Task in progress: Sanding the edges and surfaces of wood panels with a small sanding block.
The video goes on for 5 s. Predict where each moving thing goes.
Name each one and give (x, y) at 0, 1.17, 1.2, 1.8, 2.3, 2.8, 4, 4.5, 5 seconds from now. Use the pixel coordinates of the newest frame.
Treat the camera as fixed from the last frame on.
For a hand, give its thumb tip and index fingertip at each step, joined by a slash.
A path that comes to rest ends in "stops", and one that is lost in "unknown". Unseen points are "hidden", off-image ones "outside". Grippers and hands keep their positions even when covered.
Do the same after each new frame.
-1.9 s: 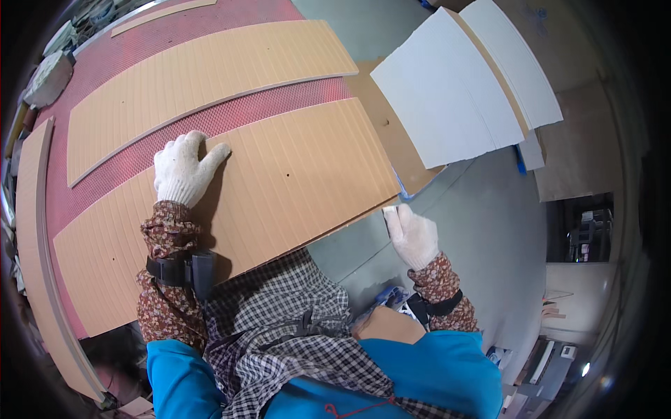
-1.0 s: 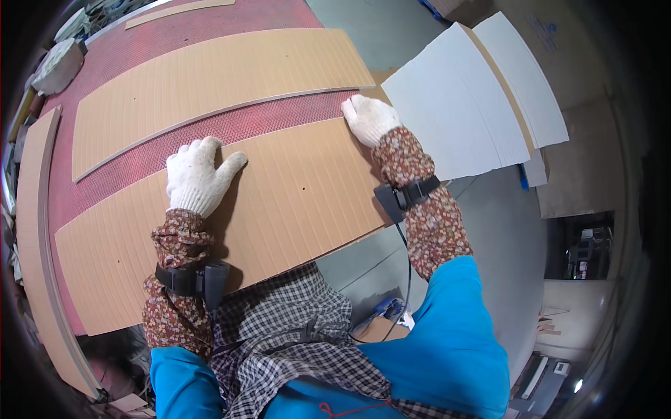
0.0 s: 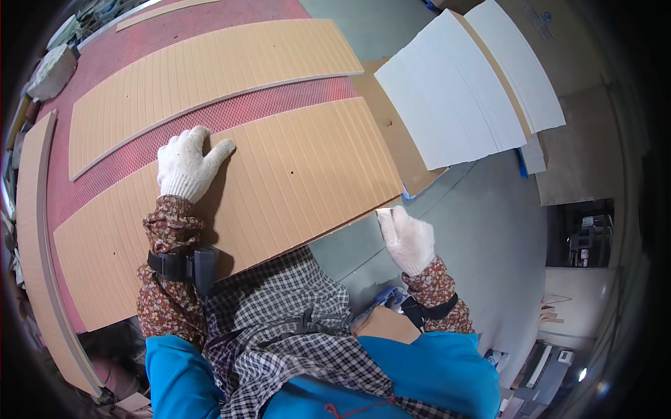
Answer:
small white sanding block: (383, 213) (369, 187) (364, 179) (320, 86) (372, 202) (370, 214) (344, 144) (369, 219) (348, 182)
right hand: (379, 217)/(389, 221) (368, 192)/(374, 193) (367, 186)/(372, 187) (323, 88)/(332, 97) (375, 211)/(377, 209) (366, 218)/(378, 223) (349, 153)/(350, 152) (366, 222)/(376, 230) (354, 192)/(353, 188)

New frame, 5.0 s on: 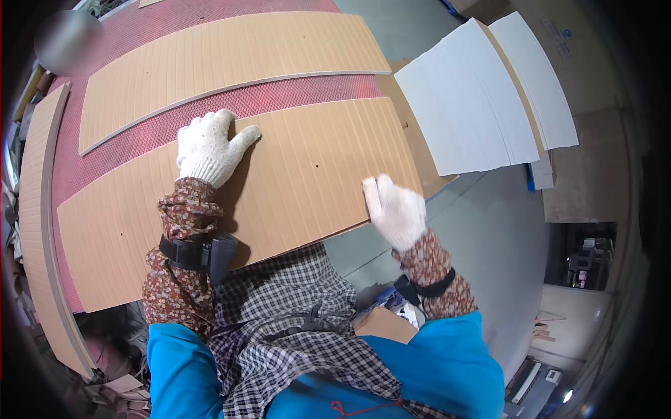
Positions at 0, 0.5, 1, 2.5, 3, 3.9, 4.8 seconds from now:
small white sanding block: (368, 182) (327, 84) (369, 189) (320, 83) (368, 217) (344, 161) (354, 197)
right hand: (374, 193)/(373, 188) (327, 82)/(339, 90) (369, 198)/(375, 198) (324, 85)/(333, 94) (366, 225)/(370, 223) (350, 174)/(352, 171) (350, 205)/(361, 210)

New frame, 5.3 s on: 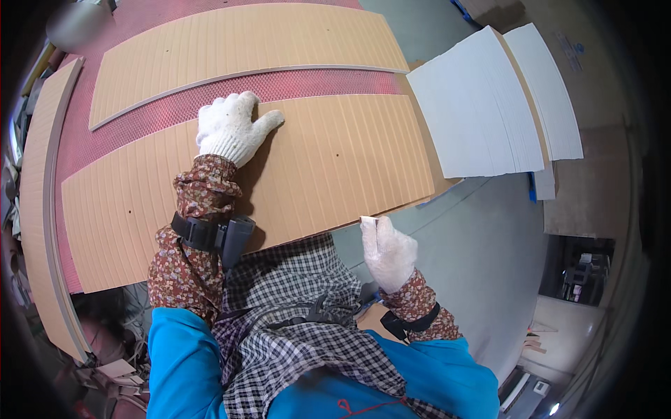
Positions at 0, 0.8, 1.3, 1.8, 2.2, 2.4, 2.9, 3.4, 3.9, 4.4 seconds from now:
small white sanding block: (368, 220) (332, 88) (349, 130) (369, 224) (358, 219) (353, 193) (326, 77) (358, 175) (363, 218) (350, 185)
left hand: (280, 116)/(247, 110) (281, 117)/(251, 111) (284, 116)/(253, 113) (282, 113)/(249, 111) (283, 114)/(249, 113) (284, 115)/(251, 113) (292, 115)/(261, 112) stops
right hand: (363, 224)/(373, 231) (332, 93)/(340, 100) (351, 142)/(355, 143) (364, 234)/(367, 230) (358, 227)/(361, 224) (355, 204)/(359, 205) (326, 80)/(333, 85) (358, 182)/(365, 186) (364, 228)/(363, 218) (355, 197)/(355, 190)

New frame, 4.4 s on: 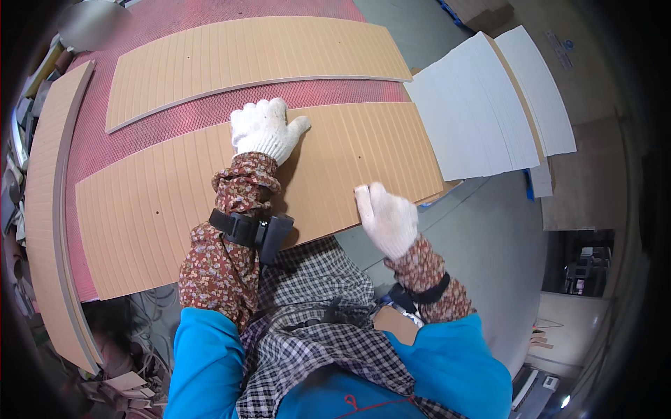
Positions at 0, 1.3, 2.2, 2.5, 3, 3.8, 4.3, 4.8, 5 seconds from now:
small white sanding block: (361, 190) (364, 233) (350, 183) (326, 109) (334, 124) (355, 229) (331, 148) (316, 92) (329, 135)
right hand: (366, 200)/(366, 194) (368, 240)/(370, 241) (351, 192)/(356, 192) (327, 112)/(337, 120) (335, 129)/(345, 136) (352, 237)/(356, 232) (333, 156)/(342, 159) (318, 100)/(323, 104) (333, 146)/(338, 146)

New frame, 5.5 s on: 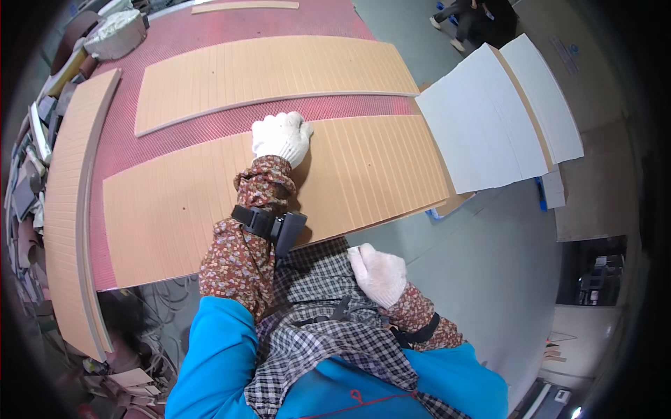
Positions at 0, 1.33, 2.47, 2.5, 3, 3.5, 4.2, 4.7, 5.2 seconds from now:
small white sanding block: (353, 251) (287, 244) (287, 229) (280, 228) (185, 214) (182, 212) (202, 228) (207, 227) (235, 221)
wide grooved tan wood panel: (303, 181) (303, 181) (303, 181) (303, 181) (303, 181) (303, 181) (303, 181) (288, 183) (289, 181)
left hand: (308, 124)/(296, 128) (271, 257)/(272, 249) (126, 242)/(106, 238) (127, 242)/(107, 238) (113, 226)/(104, 236) (108, 227)/(101, 241) (116, 235)/(110, 244) (117, 237)/(107, 248) (127, 240)/(112, 248)
right hand: (355, 257)/(358, 256) (285, 254)/(286, 239) (285, 235)/(296, 228) (280, 234)/(291, 226) (204, 235)/(207, 216) (199, 237)/(203, 218) (214, 239)/(216, 227) (216, 237)/(220, 225) (239, 232)/(247, 223)

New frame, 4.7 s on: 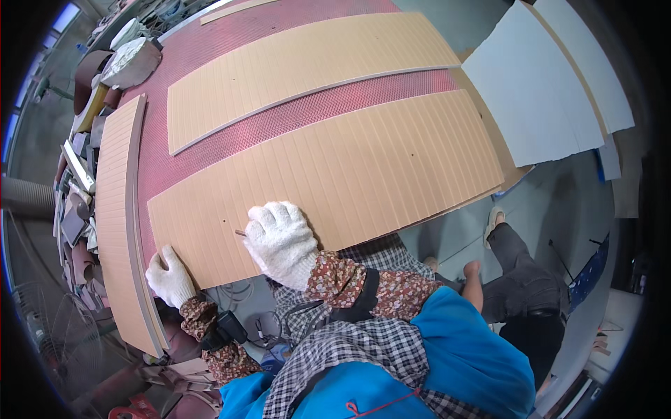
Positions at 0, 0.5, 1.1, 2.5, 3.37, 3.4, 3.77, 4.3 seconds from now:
small white sanding block: (242, 234) (268, 226) (415, 202) (394, 138) (424, 214) (425, 223) (415, 216) (369, 102)
wide grooved tan wood panel: (323, 179) (326, 176) (336, 174) (319, 182) stops
left hand: (166, 246)/(159, 255) (175, 247)/(163, 255) (186, 238)/(165, 240) (293, 133)/(281, 133) stops
right hand: (252, 242)/(254, 231) (274, 235)/(279, 227) (415, 208)/(425, 211) (392, 143)/(405, 151) (420, 216)/(432, 225) (424, 226)/(435, 235) (413, 224)/(423, 227) (367, 106)/(384, 113)

